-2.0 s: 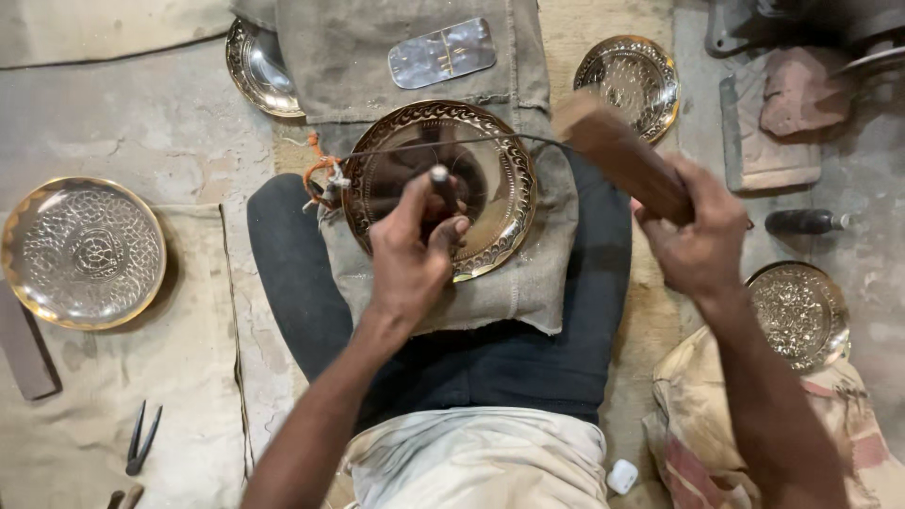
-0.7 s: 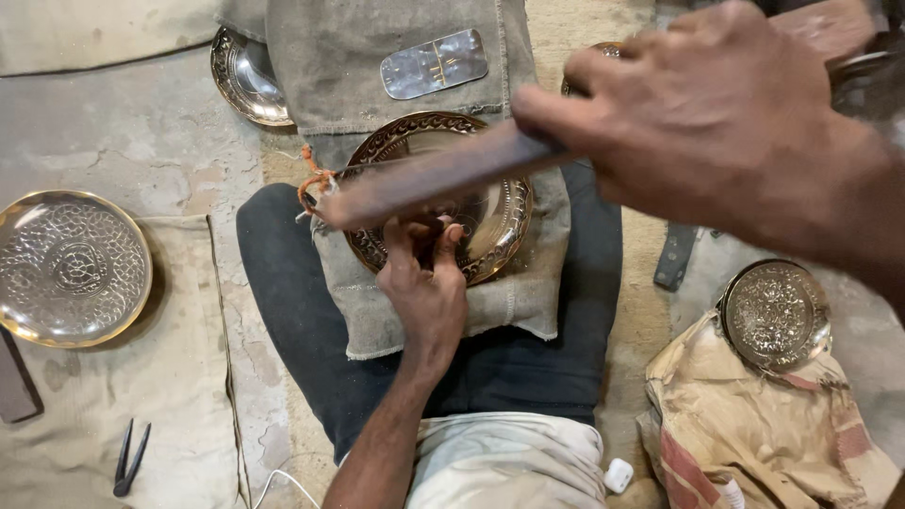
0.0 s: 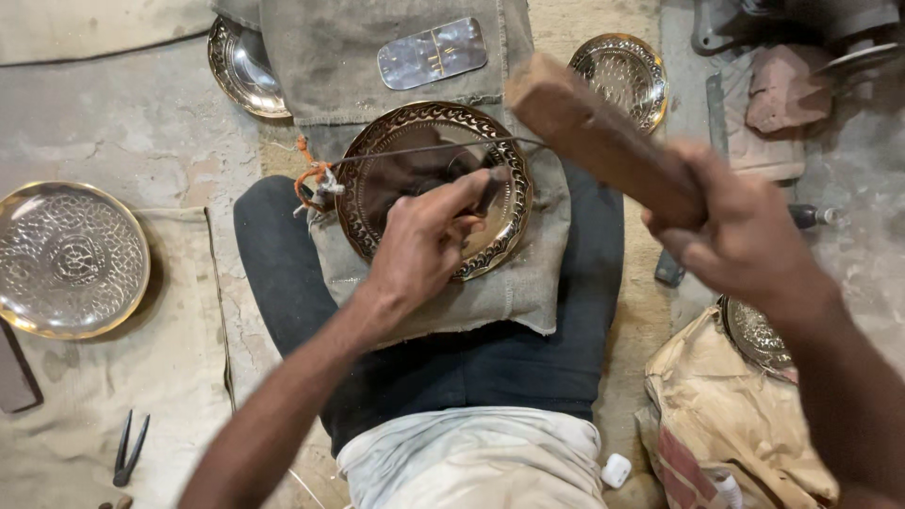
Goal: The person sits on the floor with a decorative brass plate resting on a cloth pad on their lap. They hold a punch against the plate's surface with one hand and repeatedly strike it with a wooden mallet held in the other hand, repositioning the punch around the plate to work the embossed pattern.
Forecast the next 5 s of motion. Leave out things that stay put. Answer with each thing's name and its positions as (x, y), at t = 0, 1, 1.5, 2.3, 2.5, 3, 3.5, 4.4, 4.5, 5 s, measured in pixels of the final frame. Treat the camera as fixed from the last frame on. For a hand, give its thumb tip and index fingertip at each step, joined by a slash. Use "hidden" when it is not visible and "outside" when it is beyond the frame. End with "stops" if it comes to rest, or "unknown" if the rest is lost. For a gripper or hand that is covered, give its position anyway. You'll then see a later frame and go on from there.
wooden mallet: (622, 153) (625, 216) (690, 174) (562, 125) (555, 128) (535, 146) (571, 133) (648, 201) (595, 216) (581, 151)
metal punch: (488, 191) (505, 190) (513, 191) (436, 194) (436, 185) (423, 212) (418, 193) (499, 197) (494, 197) (456, 191)
left hand: (455, 227)/(490, 171) (479, 210)/(523, 177) (472, 203)/(522, 180) (442, 201)/(444, 160) (439, 207)/(431, 169) (450, 211)/(432, 195) (443, 208)/(414, 169) (461, 214)/(507, 175) (455, 215)/(497, 185) (425, 212)/(462, 160)
right hand: (668, 226)/(649, 156) (604, 242)/(639, 202) (626, 212)/(643, 199) (610, 144)/(573, 84) (611, 141)/(568, 83) (596, 162)/(544, 83) (635, 157)/(606, 93) (607, 243)/(633, 213) (599, 247)/(620, 210) (620, 186)/(621, 123)

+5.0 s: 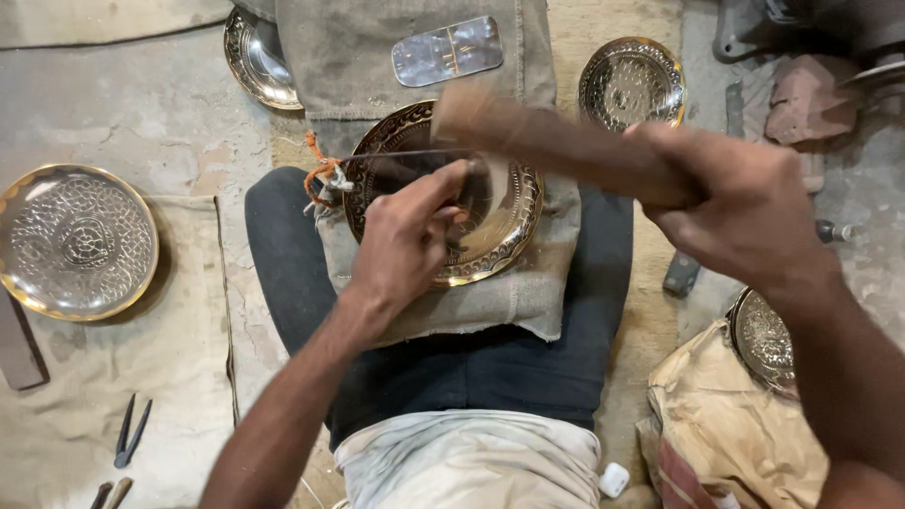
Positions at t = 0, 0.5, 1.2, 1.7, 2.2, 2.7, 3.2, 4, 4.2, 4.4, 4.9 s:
wooden mallet: (594, 156) (542, 116) (590, 153) (593, 215) (523, 128) (533, 123) (580, 184) (611, 110) (531, 126) (513, 132) (469, 141)
metal punch: (465, 191) (427, 197) (458, 190) (496, 197) (409, 202) (438, 183) (485, 194) (438, 186) (435, 189) (410, 212) (401, 214)
left hand: (433, 211)/(472, 160) (445, 218)/(423, 176) (456, 215)/(450, 168) (448, 230)/(508, 181) (439, 208)/(415, 189) (443, 198)/(442, 161) (465, 211)/(489, 185) (436, 209)/(440, 163) (434, 204)/(434, 165) (430, 213)/(409, 189) (437, 212)/(414, 203)
right hand: (633, 193)/(637, 129) (614, 174)/(589, 118) (640, 204)/(620, 140) (597, 264)/(621, 207) (574, 140)/(567, 78) (607, 154)/(580, 95) (625, 227)/(628, 178) (609, 176)/(638, 108) (606, 147)/(587, 87) (589, 145)/(561, 95) (557, 142)/(540, 111)

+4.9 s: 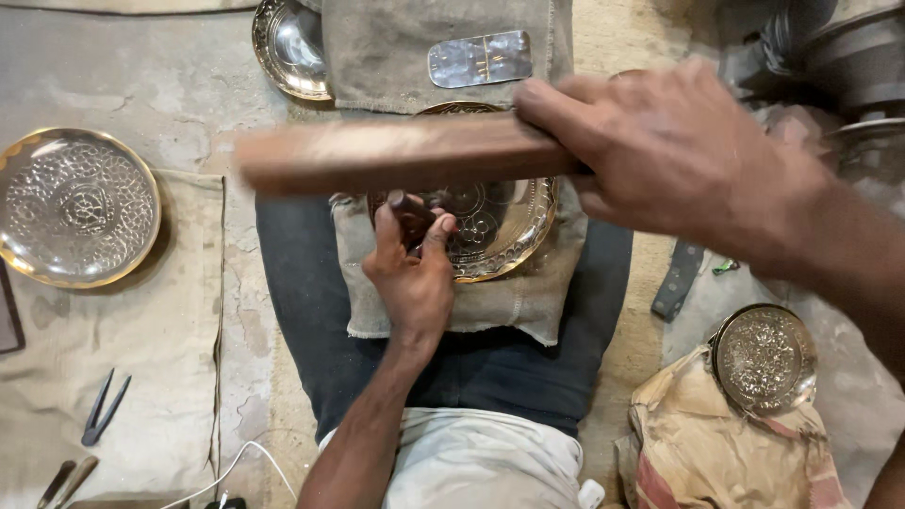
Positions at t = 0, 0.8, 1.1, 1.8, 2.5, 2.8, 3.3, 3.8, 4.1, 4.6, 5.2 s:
wooden mallet: (488, 147) (586, 168) (600, 153) (592, 326) (596, 320) (644, 248) (516, 102) (591, 192) (627, 247) (604, 307) (618, 244)
metal punch: (412, 211) (438, 203) (465, 192) (522, 257) (523, 260) (428, 170) (419, 212) (459, 208) (502, 224) (528, 253) (518, 226)
left hand: (446, 213)/(425, 202) (455, 213)/(444, 190) (446, 220)/(466, 175) (496, 264)/(540, 250) (483, 253)/(530, 247) (454, 213)/(441, 162) (449, 228)/(415, 190) (451, 233)/(467, 173) (471, 241)/(515, 198) (494, 250)/(540, 252) (478, 238)/(538, 214)
right hand: (572, 156)/(558, 126) (652, 199)/(644, 153) (648, 238)/(658, 186) (567, 359)/(613, 324) (579, 343)/(613, 325) (609, 293)/(654, 264) (594, 184)/(571, 121) (660, 234)/(649, 187) (612, 300)/(639, 264) (585, 328)/(628, 296) (621, 285)/(642, 242)

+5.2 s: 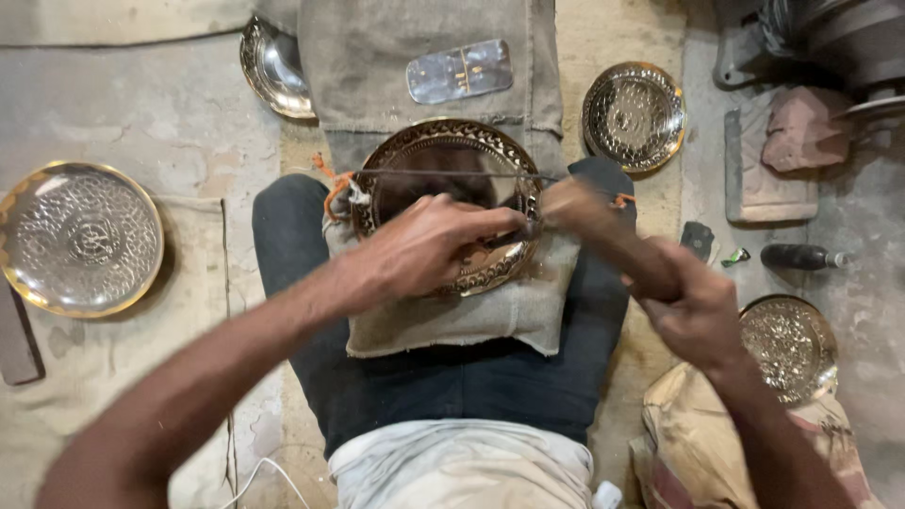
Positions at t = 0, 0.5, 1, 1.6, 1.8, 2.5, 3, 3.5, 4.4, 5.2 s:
wooden mallet: (619, 243) (571, 144) (571, 153) (660, 271) (649, 304) (646, 266) (597, 188) (527, 100) (607, 228) (561, 200)
metal punch: (513, 233) (428, 228) (449, 219) (519, 251) (533, 268) (536, 248) (466, 221) (434, 224) (508, 236) (489, 219)
left hand: (474, 247)/(533, 220) (455, 246)/(425, 211) (462, 247)/(450, 201) (496, 269)/(538, 234) (490, 269)/(528, 260) (502, 256)/(553, 237) (467, 236)/(481, 193) (463, 240)/(428, 204) (496, 257)/(517, 222) (477, 246)/(511, 196)
right hand: (625, 285)/(643, 240) (629, 148)/(608, 94) (637, 172)/(612, 110) (626, 306)/(663, 268) (611, 312)/(650, 292) (620, 289)/(652, 252) (651, 223)/(641, 171) (611, 154)/(572, 69) (657, 268)/(658, 221) (544, 272)/(575, 237)

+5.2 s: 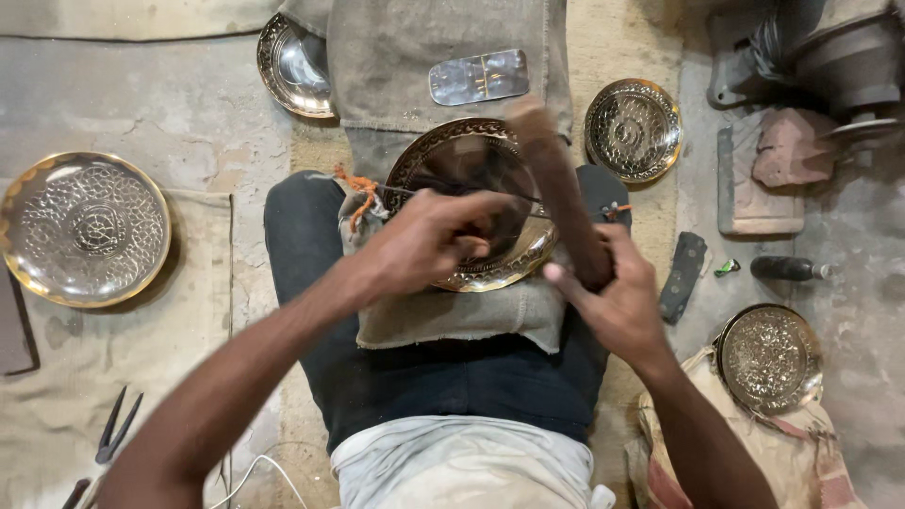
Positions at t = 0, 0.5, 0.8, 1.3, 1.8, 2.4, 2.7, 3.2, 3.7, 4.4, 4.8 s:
wooden mallet: (566, 205) (639, 316) (610, 271) (588, 164) (580, 181) (586, 233) (614, 206) (690, 127) (649, 204) (677, 301) (668, 237)
metal punch: (498, 221) (531, 257) (526, 235) (466, 209) (440, 228) (498, 240) (468, 211) (366, 102) (451, 191) (544, 261) (524, 230)
left hand: (485, 247)/(519, 199) (498, 253)/(551, 242) (477, 250)/(538, 227) (458, 243)/(465, 194) (456, 244)/(436, 207) (464, 258)/(508, 224) (443, 245)/(469, 198) (348, 147)/(372, 98) (460, 229)/(473, 164) (509, 262)/(559, 250) (464, 249)/(528, 217)
right hand: (548, 274)/(577, 241) (599, 328)/(630, 305) (604, 312)/(625, 274) (639, 232)/(620, 168) (632, 207)/(609, 139) (633, 281)/(631, 225) (574, 275)/(585, 221) (638, 186)/(665, 125) (603, 248)/(639, 226) (625, 278)/(658, 263) (626, 261)/(650, 236)

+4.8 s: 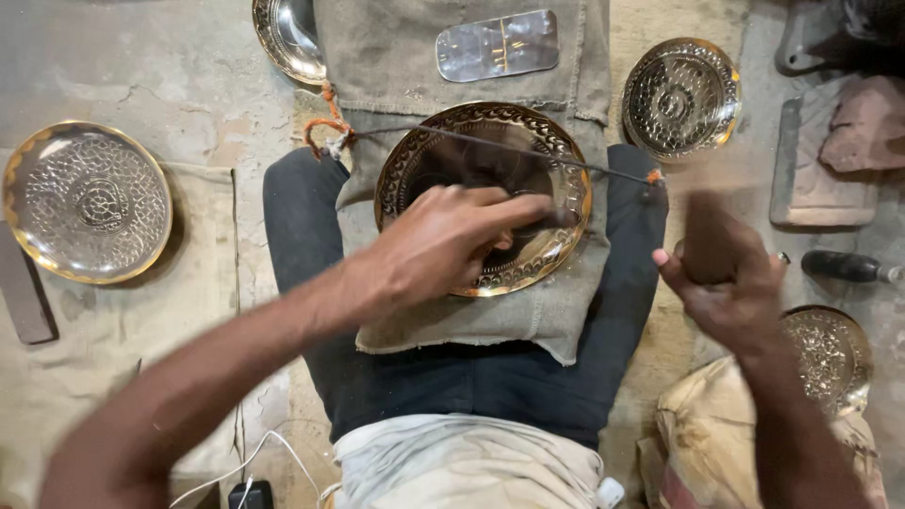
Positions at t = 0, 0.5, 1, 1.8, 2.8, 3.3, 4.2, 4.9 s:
wooden mallet: (711, 233) (696, 119) (605, 103) (642, 197) (757, 216) (628, 147) (771, 148) (634, 260)
metal punch: (544, 222) (503, 202) (447, 225) (497, 213) (556, 216) (490, 192) (524, 197) (546, 242)
left hand: (476, 240)/(550, 209) (474, 234)/(501, 187) (470, 237)/(446, 210) (482, 224)/(515, 184) (490, 222)/(563, 209) (472, 216)/(482, 189) (481, 226)/(520, 171) (495, 231)/(568, 232)
right hand: (660, 257)/(690, 231) (693, 194)/(680, 116) (687, 144)/(652, 61) (720, 221)/(727, 169) (678, 228)/(695, 207) (698, 184)/(705, 137) (674, 230)/(705, 200) (647, 254)/(667, 247)

